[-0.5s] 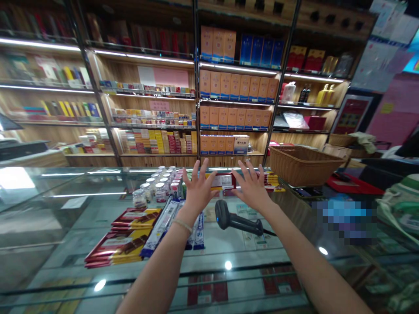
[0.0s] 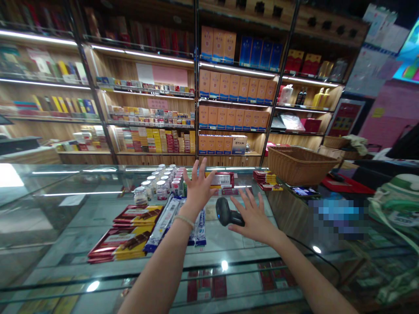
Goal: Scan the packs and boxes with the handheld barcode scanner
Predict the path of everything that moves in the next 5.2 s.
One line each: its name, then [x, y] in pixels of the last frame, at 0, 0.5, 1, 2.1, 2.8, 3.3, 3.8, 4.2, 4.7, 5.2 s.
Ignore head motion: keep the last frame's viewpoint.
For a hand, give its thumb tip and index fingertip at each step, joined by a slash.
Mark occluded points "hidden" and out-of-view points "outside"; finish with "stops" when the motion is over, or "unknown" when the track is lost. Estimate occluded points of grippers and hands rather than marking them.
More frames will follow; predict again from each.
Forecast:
black handheld barcode scanner: [232, 217] [231, 215] [240, 201] [239, 203] [234, 208] [235, 211] [239, 213] stops
right hand: [229, 226]/[231, 199] [231, 223]/[230, 211] [241, 209]/[241, 199] [239, 213]/[242, 206] [234, 216]/[236, 206] [231, 221]/[233, 197] [231, 187]/[233, 169] [233, 188]/[233, 173] [230, 192]/[231, 176] [232, 187]/[235, 171]

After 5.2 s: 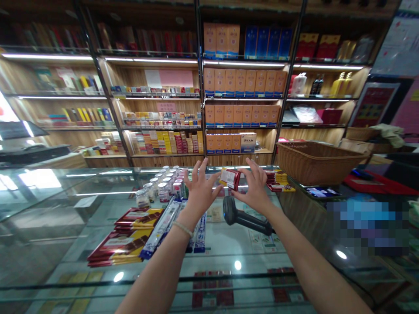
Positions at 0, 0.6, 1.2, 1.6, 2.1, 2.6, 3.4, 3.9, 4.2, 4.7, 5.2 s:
red and yellow chocolate bar: [228, 178] [226, 184] [227, 182] [229, 182] [229, 181] [230, 181] [229, 176] [238, 166] [256, 169] [280, 172] [277, 174]
left hand: [222, 185]/[220, 174] [227, 186]/[223, 188] [220, 181]/[219, 186] [221, 180]/[219, 186] [214, 178]/[209, 169] [216, 191]/[217, 170] [218, 189]/[215, 172] [230, 180]/[226, 165] [251, 182]/[245, 167] [277, 183]/[270, 170] [275, 183]/[268, 171]
right hand: [234, 189]/[237, 172] [228, 194]/[225, 178] [229, 192]/[233, 171] [236, 191]/[239, 176] [239, 189]/[241, 174] [241, 188]/[243, 173] [245, 180]/[246, 173] [257, 169]/[255, 161] [278, 172]/[274, 165] [302, 176]/[299, 169] [296, 177]/[295, 171]

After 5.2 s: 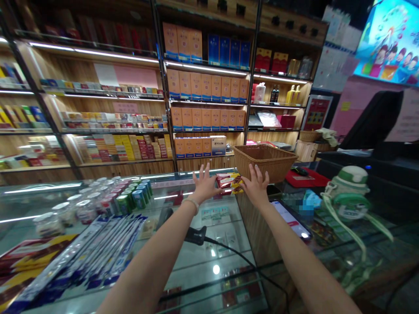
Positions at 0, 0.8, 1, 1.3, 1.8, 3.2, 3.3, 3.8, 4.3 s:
red and yellow chocolate bar: [228, 181] [229, 191] stops
left hand: [223, 192]/[218, 179] [225, 200]/[220, 189] [226, 199]/[220, 187] [222, 200]/[223, 190] [223, 201]/[224, 193] [224, 200]/[221, 180] [222, 198]/[219, 179] [198, 193]/[199, 176] [164, 202]/[166, 183]
right hand: [242, 183]/[242, 178] [241, 192]/[241, 190] [241, 192]/[241, 190] [242, 192]/[241, 190] [241, 194]/[240, 191] [238, 194]/[237, 180] [239, 193]/[237, 180] [218, 191]/[216, 178] [187, 202]/[185, 187]

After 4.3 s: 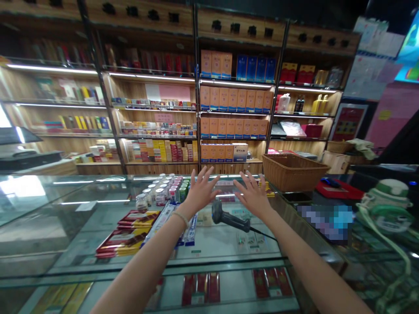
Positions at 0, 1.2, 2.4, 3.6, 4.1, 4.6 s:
red and yellow chocolate bar: [139, 216] [139, 216] [142, 223] [155, 204] [186, 195] [207, 186]
left hand: [219, 191]/[220, 178] [152, 211]/[153, 202] [131, 232]/[137, 213] [146, 216]/[139, 198] [177, 206]/[172, 187] [200, 194]/[195, 178]
right hand: [236, 193]/[234, 181] [181, 216]/[185, 205] [143, 231]/[158, 215] [164, 213]/[169, 195] [196, 202]/[198, 187] [217, 193]/[219, 179]

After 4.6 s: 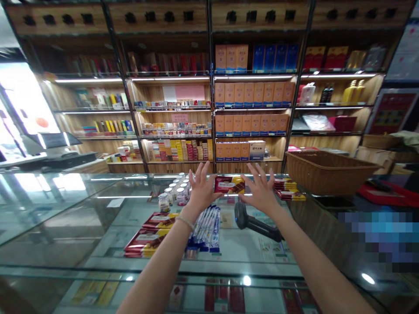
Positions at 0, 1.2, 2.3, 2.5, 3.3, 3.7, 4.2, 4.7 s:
red and yellow chocolate bar: [230, 185] [243, 186] stops
left hand: [222, 194]/[216, 176] [238, 194]/[239, 176] [239, 196]/[239, 180] [237, 196]/[237, 175] [239, 190]/[236, 194] [233, 184]/[230, 189] [231, 184]/[228, 187] [235, 198]/[232, 175]
right hand: [240, 193]/[242, 178] [245, 194]/[247, 179] [243, 199]/[244, 180] [243, 196]/[247, 178] [240, 196]/[242, 182] [247, 195]/[252, 173] [251, 193]/[254, 178] [252, 194]/[253, 179]

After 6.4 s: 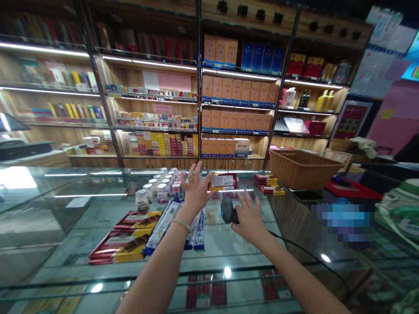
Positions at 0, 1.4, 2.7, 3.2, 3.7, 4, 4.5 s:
black handheld barcode scanner: [232, 214] [241, 200] [233, 205] [232, 208] [238, 214] stops
right hand: [234, 221]/[235, 212] [241, 211]/[240, 196] [234, 215]/[236, 204] [232, 220]/[233, 207] [233, 201]/[237, 187] [237, 188]/[238, 177] [239, 193]/[239, 177]

